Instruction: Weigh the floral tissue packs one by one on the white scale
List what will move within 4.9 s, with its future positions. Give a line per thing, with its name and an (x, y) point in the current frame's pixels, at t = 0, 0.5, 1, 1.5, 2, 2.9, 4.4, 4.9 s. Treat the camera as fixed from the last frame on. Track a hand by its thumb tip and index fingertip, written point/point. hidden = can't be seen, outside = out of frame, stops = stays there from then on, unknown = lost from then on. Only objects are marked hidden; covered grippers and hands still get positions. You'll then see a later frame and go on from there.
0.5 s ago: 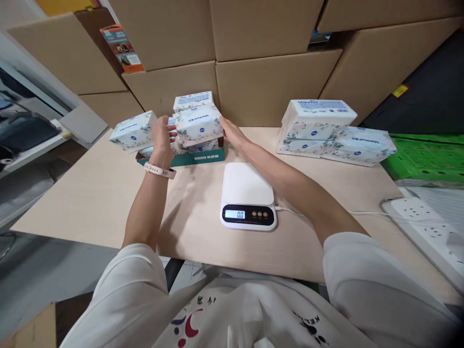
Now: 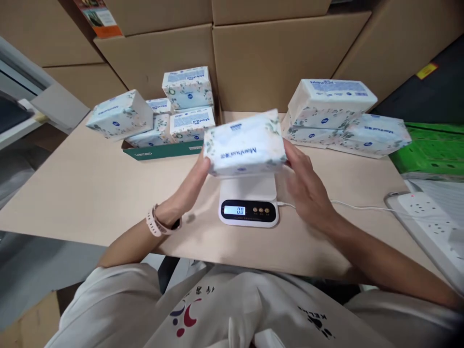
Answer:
floral tissue pack: (244, 145) (250, 169) (250, 169) (250, 169) (250, 169) (252, 168) (366, 157) (366, 157)
floral tissue pack: (192, 125) (192, 125) (192, 125) (192, 125) (192, 125) (192, 125) (195, 123) (198, 90)
left hand: (207, 153)/(225, 134) (204, 171)/(209, 148) (202, 165)/(211, 155) (201, 162)/(211, 157) (199, 162)/(209, 172) (218, 168)/(227, 159) unknown
right hand: (281, 180)/(276, 138) (307, 188)/(305, 162) (324, 185)/(315, 159) (325, 185)/(315, 160) (325, 184)/(308, 164) (276, 201)/(282, 168) (196, 110)/(208, 113) (232, 74)/(224, 71)

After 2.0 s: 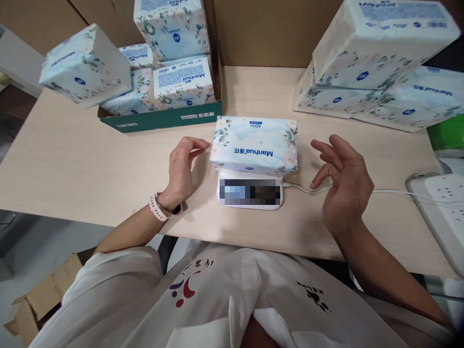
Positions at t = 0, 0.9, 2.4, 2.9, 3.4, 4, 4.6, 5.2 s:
floral tissue pack: (254, 145) (257, 143) (423, 127) stops
floral tissue pack: (183, 84) (183, 84) (185, 82) (179, 18) (259, 134) (258, 141) stops
left hand: (191, 135)/(205, 148) (214, 144)/(226, 132) unknown
right hand: (350, 165)/(330, 138) (282, 184)/(295, 143) (183, 60)/(201, 67) outside (294, 170)/(299, 123) (334, 171)/(331, 130) (333, 176)/(321, 134) (279, 177)/(307, 130)

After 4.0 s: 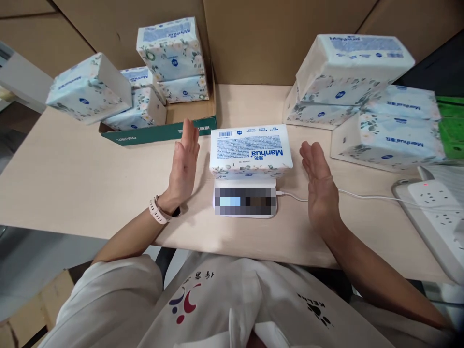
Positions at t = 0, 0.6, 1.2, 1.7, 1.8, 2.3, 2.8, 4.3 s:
floral tissue pack: (250, 152) (250, 152) (250, 152) (381, 53) (455, 15) outside (423, 64) (423, 64)
floral tissue pack: (89, 87) (89, 87) (89, 87) (89, 87) (89, 87) (89, 87) (89, 87) (101, 88)
left hand: (182, 139)/(193, 111) (175, 148)/(197, 118) (222, 186)/(211, 122) (318, 106)/outside (368, 77)/outside (405, 84)/outside (326, 103)/(380, 38) (37, 70)/(83, 81)
right hand: (321, 180)/(315, 143) (320, 185)/(307, 146) (272, 187)/(295, 142) (417, 88)/(462, 15) outside outside (428, 103)/outside unknown

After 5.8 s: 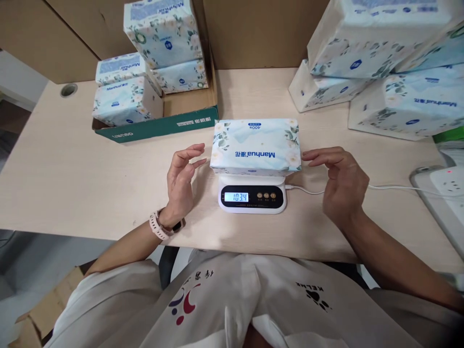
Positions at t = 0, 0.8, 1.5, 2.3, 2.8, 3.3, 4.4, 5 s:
floral tissue pack: (255, 147) (255, 147) (255, 147) (255, 147) (364, 112) (339, 97) (341, 100) (341, 100)
floral tissue pack: (163, 30) (163, 30) (163, 30) (163, 30) (163, 30) (163, 30) (230, 79) (256, 144)
left hand: (195, 164)/(199, 156) (192, 163)/(200, 159) (193, 160)/(198, 155) (196, 168)/(200, 136) (333, 148)/(310, 106) (307, 108)/(300, 75) (164, 88)/(209, 77) (191, 156)/(201, 126)
right hand: (347, 164)/(307, 166) (351, 164)/(326, 152) (329, 174)/(318, 153) (297, 180)/(298, 145) (356, 132)/(404, 90) (345, 115)/(340, 97) (300, 113)/(278, 79) (345, 170)/(338, 134)

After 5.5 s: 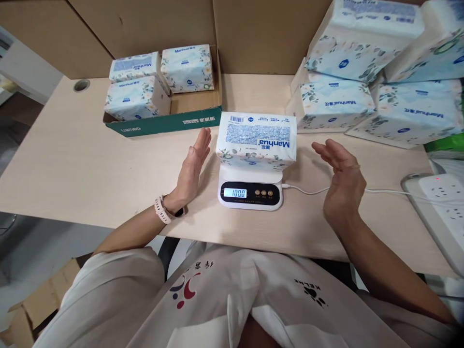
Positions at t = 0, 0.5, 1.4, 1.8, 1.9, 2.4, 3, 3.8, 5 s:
floral tissue pack: (256, 141) (256, 141) (256, 141) (256, 141) (256, 141) (380, 70) stops
floral tissue pack: (136, 99) (136, 99) (136, 99) (136, 99) (136, 99) (136, 99) (136, 99) (161, 99) (254, 148)
left hand: (190, 146)/(211, 125) (192, 145)/(212, 130) (192, 144)/(205, 147) (197, 151)/(212, 131) (199, 151)/(211, 127) (318, 109)/(318, 40) (126, 41)/(127, 43) (129, 82)/(137, 91) (196, 143)/(205, 124)
right hand: (348, 167)/(327, 141) (350, 170)/(322, 143) (347, 173)/(309, 160) (317, 176)/(301, 147) (308, 173)/(298, 141) (392, 115)/(412, 73) (420, 113)/outside (193, 92)/(199, 101) (321, 171)/(312, 140)

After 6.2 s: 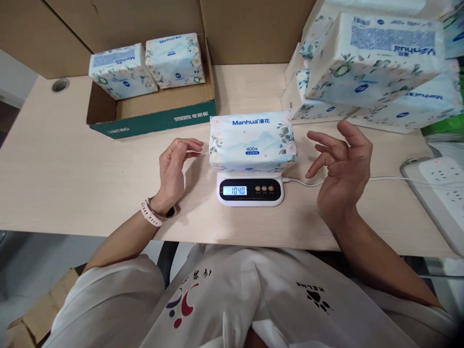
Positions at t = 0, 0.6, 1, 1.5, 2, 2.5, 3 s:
floral tissue pack: (252, 141) (252, 141) (285, 136) outside outside stops
left hand: (185, 137)/(199, 152) (183, 138)/(195, 155) (231, 163)/(248, 123) outside (393, 58)/outside (120, 46)/(116, 50) (141, 33)/(141, 46)
right hand: (355, 157)/(334, 126) (318, 160)/(310, 130) (334, 171)/(386, 103) outside outside (248, 46)/(235, 48) (170, 34)/(184, 40)

